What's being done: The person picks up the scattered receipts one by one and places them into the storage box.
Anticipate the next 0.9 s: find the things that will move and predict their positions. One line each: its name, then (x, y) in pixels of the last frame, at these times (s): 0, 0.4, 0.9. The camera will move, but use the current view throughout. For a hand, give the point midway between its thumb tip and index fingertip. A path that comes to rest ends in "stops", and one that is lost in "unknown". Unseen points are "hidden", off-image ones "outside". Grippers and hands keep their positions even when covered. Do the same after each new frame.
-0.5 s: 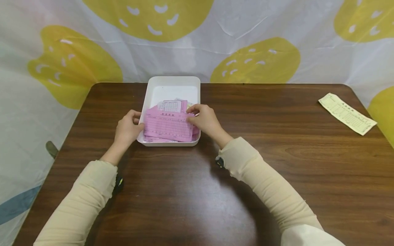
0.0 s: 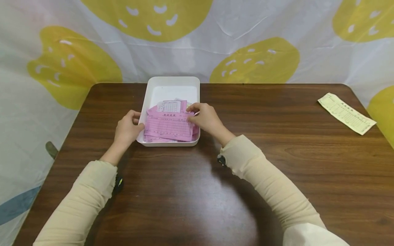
right hand: (192, 115) (194, 116) (222, 105)

